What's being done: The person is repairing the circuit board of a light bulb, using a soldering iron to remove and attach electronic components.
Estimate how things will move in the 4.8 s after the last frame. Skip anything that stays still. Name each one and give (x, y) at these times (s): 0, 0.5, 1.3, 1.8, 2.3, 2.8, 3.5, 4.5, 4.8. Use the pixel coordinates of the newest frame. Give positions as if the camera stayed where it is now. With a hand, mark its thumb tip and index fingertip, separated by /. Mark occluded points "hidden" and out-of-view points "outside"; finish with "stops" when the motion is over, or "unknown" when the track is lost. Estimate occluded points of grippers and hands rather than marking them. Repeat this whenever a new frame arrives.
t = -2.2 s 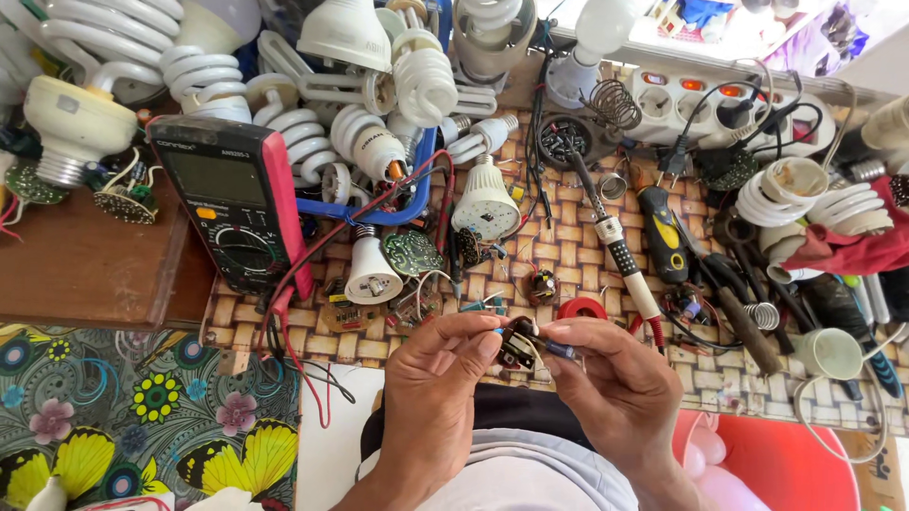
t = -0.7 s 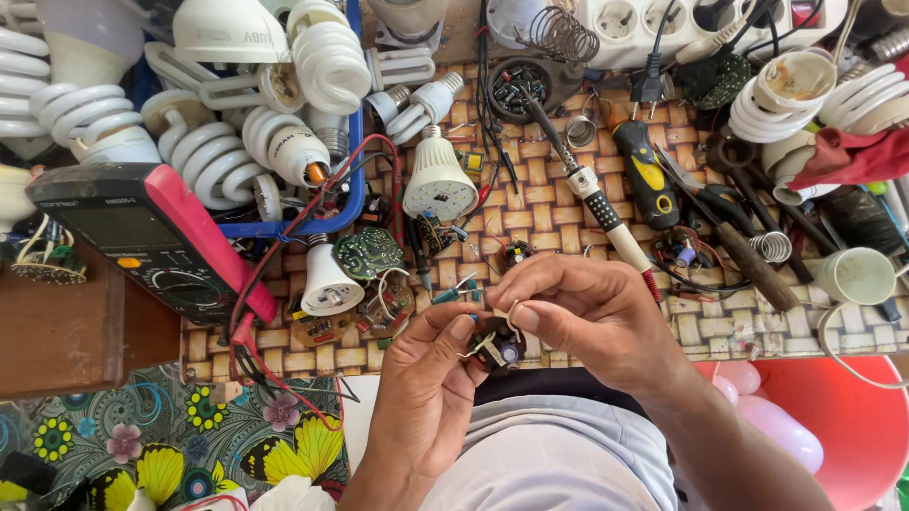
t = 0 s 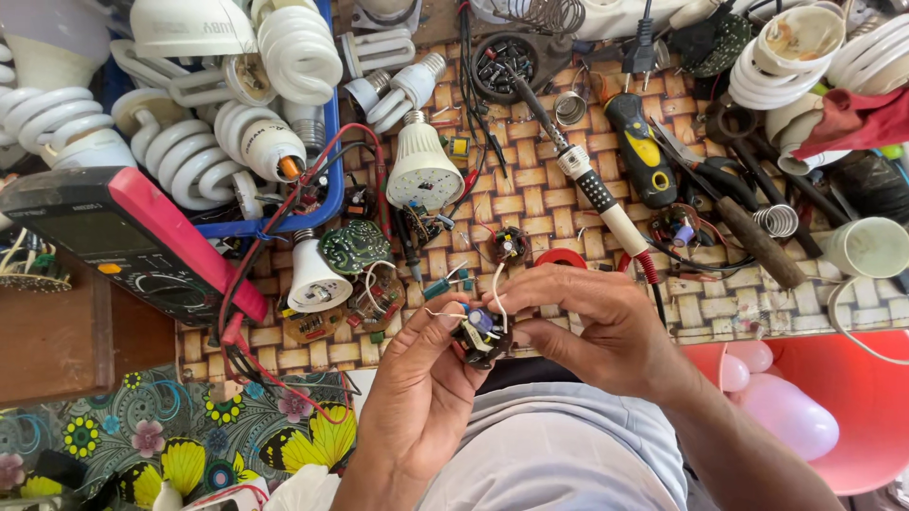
small round green circuit board with white wires: (481, 335) (484, 322) (492, 321) (485, 319) (478, 313) (475, 308) (493, 329) (562, 300) (613, 280)
tiny blue disc capacitor: (464, 307) hidden hidden (446, 325) (458, 310) hidden hidden (487, 306) (499, 301)
left hand: (456, 314)/(459, 295) (461, 319)/(465, 302) (466, 330)/(465, 312) (446, 339)/(436, 334) (456, 322)/(451, 314) (455, 310)/(458, 294) (468, 319)/(473, 307) (484, 319)/(474, 308) (511, 319)/(508, 315)
right hand: (518, 335)/(502, 308) (519, 326)/(519, 311) (524, 323)/(525, 322) (519, 323)/(518, 322) (515, 326)/(507, 316) (500, 336)/(502, 322) (496, 343)/(508, 308) (574, 301)/(583, 282) (634, 275)/(647, 263)

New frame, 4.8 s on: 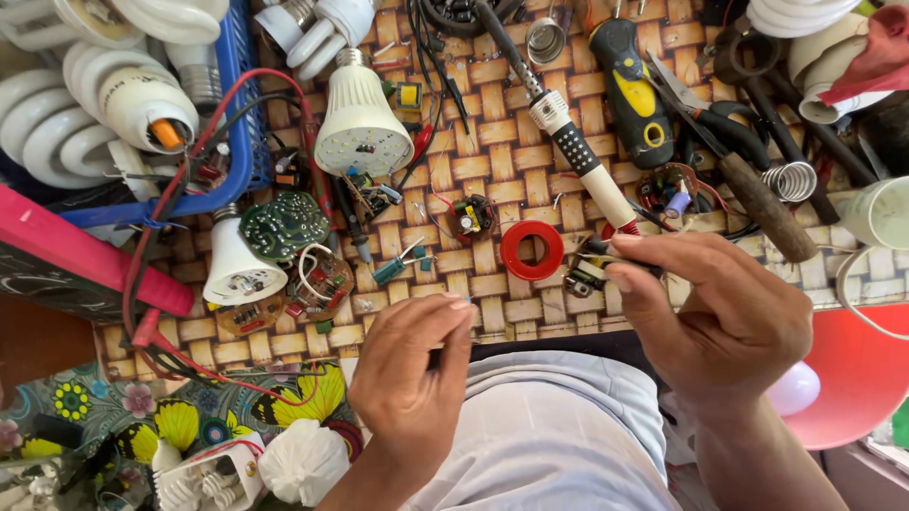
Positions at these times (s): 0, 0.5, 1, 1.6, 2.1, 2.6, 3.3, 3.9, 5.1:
small round green circuit board with white wires: (589, 268) (567, 283) (508, 318) (490, 322) (465, 314) (435, 285) (431, 282) (432, 274) (373, 255)
soldering iron with white and black handle: (565, 133) (565, 133) (565, 133) (560, 130) (584, 134) (678, 186) (642, 235) (634, 236) (629, 215)
tiny blue disc capacitor: (456, 290) (485, 281) stops
left hand: (469, 314)/(463, 311) (492, 299)/(488, 291) (508, 354)/(510, 279) (470, 338)/(507, 295) (432, 317)/(479, 280) (396, 283)/(441, 260) (395, 277)/(444, 250) (399, 271)/(443, 245) (372, 294)/(363, 218)
right hand: (614, 264)/(632, 246) (578, 290)/(608, 277) (554, 376)/(560, 309) (553, 171)/(586, 157) (575, 153)/(610, 147) (664, 222)/(704, 181) (627, 254)/(637, 216) (616, 254)/(626, 220) (632, 251)/(630, 205)

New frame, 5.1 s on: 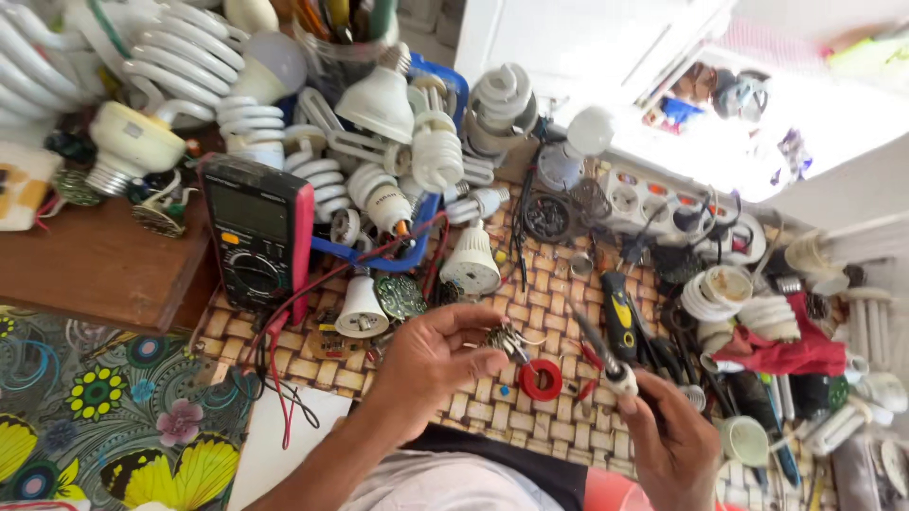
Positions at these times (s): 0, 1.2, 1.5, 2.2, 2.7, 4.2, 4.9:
small round green circuit board with white wires: (507, 343) (488, 342) (491, 343) stops
soldering iron with white and black handle: (625, 383) (617, 414) (617, 415) (613, 421) (613, 424) (621, 434) (616, 433)
left hand: (504, 364)/(503, 322) (489, 361)/(485, 346) (494, 363)/(486, 345) (490, 364)/(483, 347) (495, 362)/(489, 349) (491, 360)/(489, 365) (488, 367)/(490, 371)
right hand: (629, 401)/(629, 377) (603, 424)/(618, 405) (602, 423)/(616, 409) (596, 433)/(617, 416) (596, 436)/(616, 418) (597, 441)/(625, 427) (592, 443)/(618, 427)

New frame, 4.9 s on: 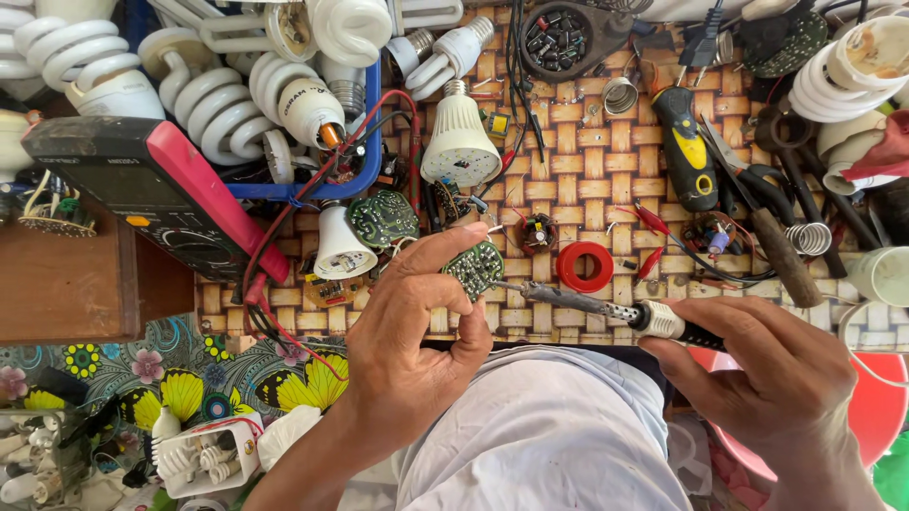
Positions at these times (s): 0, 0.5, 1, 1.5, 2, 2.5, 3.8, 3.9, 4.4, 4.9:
small round green circuit board with white wires: (473, 268) (474, 264) (477, 259) (480, 247) (436, 246) (445, 274) (546, 284) (555, 285) (616, 310) (629, 320)
soldering iron with white and black handle: (676, 326) (675, 324) (677, 318) (685, 313) (652, 235) (616, 172) (626, 175) stops
tiny blue disc capacitor: (540, 290) (540, 290) (540, 290) (540, 290) (540, 290) (540, 290) hidden hidden hidden (647, 312)
left hand: (469, 300)/(466, 310) (467, 294)/(466, 311) (470, 289)/(476, 304) (488, 276)/(484, 278) (450, 267)/(436, 264) (459, 299)/(439, 296) (547, 315)/(528, 296) (554, 316)/(535, 297) (593, 298)/(588, 289) (606, 316)/(625, 299)
right hand: (646, 339)/(681, 313) (644, 339)/(679, 314) (639, 328)/(685, 305) (648, 319)/(693, 302) (644, 239)/(666, 225) (604, 178)/(633, 157) (600, 311)/(591, 290) (627, 312)/(618, 296) (758, 336)/(750, 331) (687, 326)/(679, 317)

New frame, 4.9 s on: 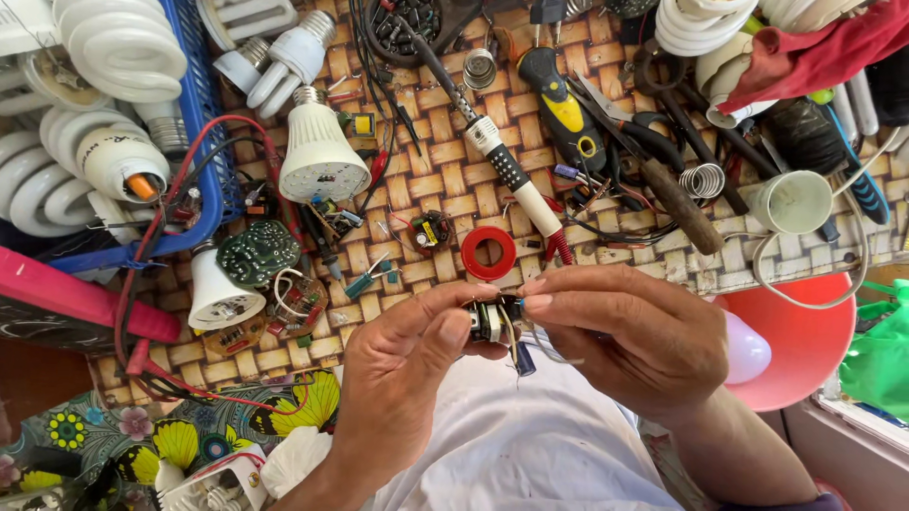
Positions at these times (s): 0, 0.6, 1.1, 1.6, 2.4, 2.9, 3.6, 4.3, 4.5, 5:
tiny blue disc capacitor: (520, 302) (511, 301) (509, 301) (508, 300) (507, 300) (518, 302) (508, 305) (501, 314) (507, 319) (510, 319)
left hand: (459, 324)/(492, 295) (491, 347)/(489, 296) (493, 348)/(490, 299) (493, 345)/(487, 295) (489, 345)/(477, 303) (490, 346)/(481, 299) (494, 349)/(481, 305) (490, 353)/(481, 310) (483, 351)/(482, 309) (489, 349)/(488, 306)
right hand: (546, 316)/(536, 308) (544, 317)/(530, 305) (542, 319)/(525, 306) (542, 320)/(522, 309) (541, 316)/(527, 305) (545, 317)/(538, 310) (545, 328)/(524, 314) (539, 322)/(515, 323) (529, 325)/(526, 318) (535, 321)/(528, 316)

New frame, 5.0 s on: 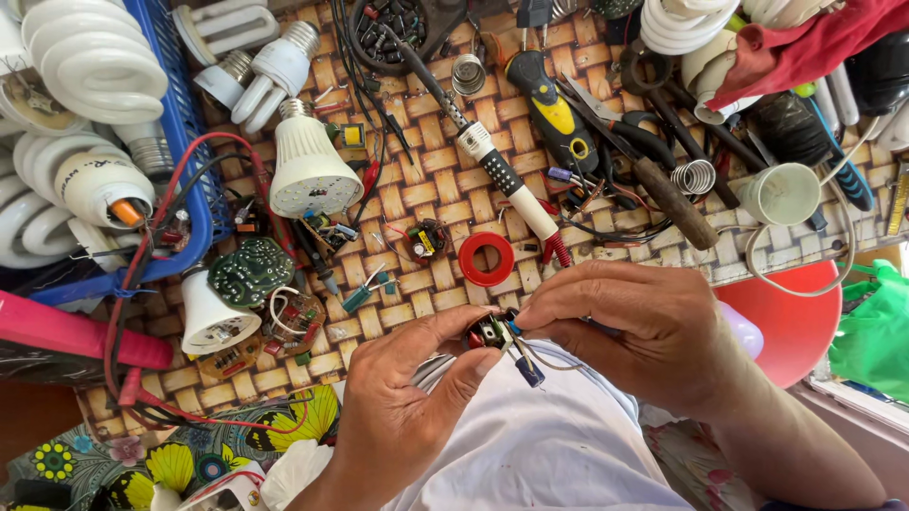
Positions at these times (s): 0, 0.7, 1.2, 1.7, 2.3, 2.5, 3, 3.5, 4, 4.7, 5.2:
left hand: (492, 357)/(488, 313) (502, 357)/(502, 314) (505, 350)/(491, 301) (504, 337)/(502, 305) (502, 336)/(502, 305) (506, 337)/(503, 308) (521, 358)/(502, 321) (479, 353)/(495, 318) (483, 320)/(504, 300) (484, 336)/(503, 300) (480, 341)/(492, 300)
right hand: (537, 326)/(529, 321) (536, 334)/(532, 326) (523, 334)/(520, 328) (524, 327)/(521, 324) (529, 330)/(525, 326) (528, 332)/(527, 328) (532, 349)/(531, 332) (528, 341)/(526, 324) (518, 323)/(510, 317) (528, 318)/(520, 319) (523, 311)/(512, 290)

